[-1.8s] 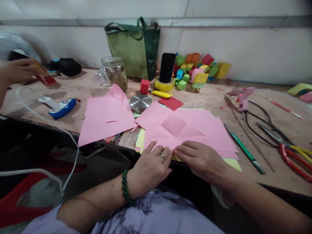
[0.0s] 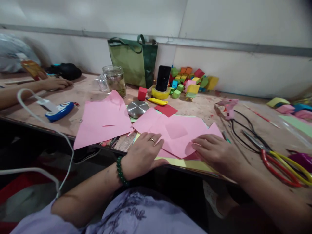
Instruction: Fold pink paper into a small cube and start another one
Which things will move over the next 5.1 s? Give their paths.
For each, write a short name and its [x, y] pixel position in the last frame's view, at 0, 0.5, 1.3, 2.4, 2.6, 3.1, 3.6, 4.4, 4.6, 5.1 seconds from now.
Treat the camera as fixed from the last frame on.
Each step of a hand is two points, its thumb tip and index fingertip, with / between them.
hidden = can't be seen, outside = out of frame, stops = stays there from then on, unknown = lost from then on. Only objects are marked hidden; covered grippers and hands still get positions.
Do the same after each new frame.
folded pink origami paper: [176, 138] [167, 139] [165, 137] [165, 136] [166, 136] [166, 136] [168, 139] [167, 136] [166, 136] [169, 140]
left hand: [170, 165]/[165, 146] [171, 173]/[170, 148] [168, 167]/[171, 149] [170, 168]/[171, 152] [169, 168]/[171, 153] [170, 168]/[171, 154] [169, 169]/[171, 154] [168, 170]/[170, 155] [167, 170]/[170, 155] [164, 171]/[168, 155]
right hand: [196, 150]/[191, 149] [181, 153]/[180, 154] [174, 140]/[179, 144] [174, 141]/[180, 143] [174, 141]/[180, 142] [171, 148]/[174, 150] [186, 147]/[193, 150] [170, 146]/[179, 153] [169, 148]/[180, 154] [188, 145]/[201, 151]

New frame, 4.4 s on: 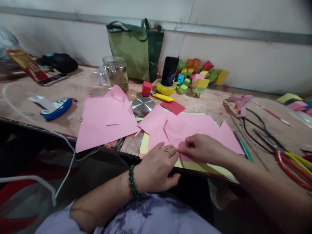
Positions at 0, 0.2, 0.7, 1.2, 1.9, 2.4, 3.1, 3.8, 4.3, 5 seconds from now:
folded pink origami paper: [176, 137] [176, 137] [178, 140] [182, 139] [180, 139] [180, 140] [179, 143] stops
left hand: [180, 175]/[181, 158] [179, 175]/[181, 158] [176, 175]/[179, 157] [177, 170]/[176, 155] [189, 183]/[179, 150] [186, 185]/[176, 148] [181, 183]/[176, 155] [177, 179]/[177, 155] [178, 182]/[179, 154] [182, 187]/[181, 153]
right hand: [180, 148]/[190, 155] [180, 149]/[191, 156] [199, 147]/[214, 153] [226, 133]/[214, 119] [194, 159]/[181, 147] [187, 164]/[182, 156] [190, 156]/[186, 157] [185, 147]/[188, 149] stops

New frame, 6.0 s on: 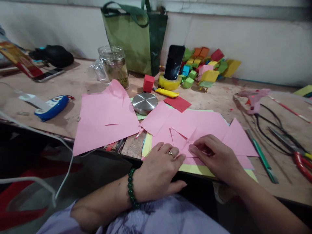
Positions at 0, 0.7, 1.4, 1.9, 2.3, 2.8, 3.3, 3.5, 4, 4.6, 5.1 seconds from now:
folded pink origami paper: [184, 143] [185, 145] [185, 144] [188, 143] [188, 143] [183, 137] [178, 143] [175, 146] [174, 142] [174, 142] [176, 144]
left hand: [187, 186]/[186, 158] [187, 183]/[187, 157] [187, 184]/[184, 162] [184, 182]/[186, 162] [182, 185]/[188, 163] [180, 167]/[169, 151] [184, 176]/[176, 156] [181, 172]/[168, 157] [177, 158]/[171, 151] [173, 154]/[170, 152] [179, 170]/[175, 152]
right hand: [192, 148]/[194, 148] [205, 167]/[191, 162] [190, 152]/[195, 158] [211, 155]/[218, 163] [208, 167]/[197, 164] [217, 156]/[201, 140] [208, 167]/[187, 154] [201, 162]/[184, 152] [190, 159]/[180, 154] [189, 156]/[178, 150] [193, 162]/[183, 160]

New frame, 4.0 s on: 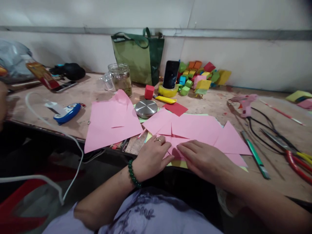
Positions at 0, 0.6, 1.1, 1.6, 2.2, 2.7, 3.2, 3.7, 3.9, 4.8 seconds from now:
left hand: [175, 156]/[170, 150] [171, 152]/[169, 151] [177, 166]/[173, 151] [173, 175]/[172, 155] [174, 177]/[175, 152] [175, 176]/[175, 156] [173, 174]/[176, 154] [172, 173]/[175, 154] [172, 172]/[175, 156] [173, 172]/[177, 156]
right hand: [187, 157]/[178, 153] [186, 154]/[176, 149] [189, 159]/[181, 158] [180, 144]/[184, 148] [176, 141]/[181, 144] [176, 141]/[182, 143] [176, 141]/[182, 143] [175, 141]/[181, 143] [175, 141]/[181, 143] [191, 150]/[182, 151]

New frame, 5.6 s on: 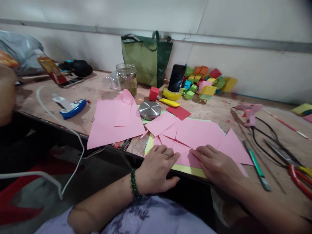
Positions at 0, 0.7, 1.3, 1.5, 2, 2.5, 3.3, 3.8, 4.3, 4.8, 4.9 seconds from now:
left hand: [179, 179]/[181, 155] [179, 177]/[181, 156] [176, 181]/[179, 160] [176, 180]/[178, 159] [176, 176]/[176, 161] [176, 177]/[178, 160] [173, 169]/[173, 165] [172, 167]/[170, 167] stops
right hand: [199, 156]/[192, 153] [192, 150]/[196, 154] [196, 145]/[195, 145] [183, 147]/[189, 148] [192, 147]/[196, 152] [191, 157]/[183, 153] [191, 163]/[179, 157] stops

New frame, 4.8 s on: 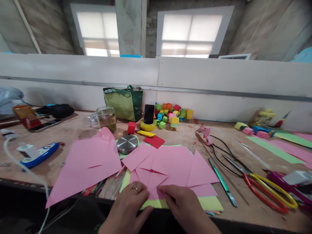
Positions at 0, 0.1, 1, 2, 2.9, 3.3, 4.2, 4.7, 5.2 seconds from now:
folded pink origami paper: [151, 172] [151, 172] [151, 173] [151, 173] [151, 173] [151, 174] [156, 177] [163, 181] [169, 170]
left hand: [148, 205]/[149, 203] [148, 205]/[150, 203] [148, 206]/[149, 203] [148, 207]/[150, 202] [148, 207]/[150, 202] [147, 208]/[150, 202] [149, 201]/[152, 193] [159, 174]/[156, 184] [165, 166]/[160, 177]
right hand: [167, 194]/[157, 189] [167, 195]/[156, 190] [166, 194]/[157, 189] [166, 194]/[157, 189] [166, 194]/[157, 189] [164, 187]/[159, 190] [159, 171]/[167, 176] [174, 173]/[173, 173] [174, 170]/[176, 172]

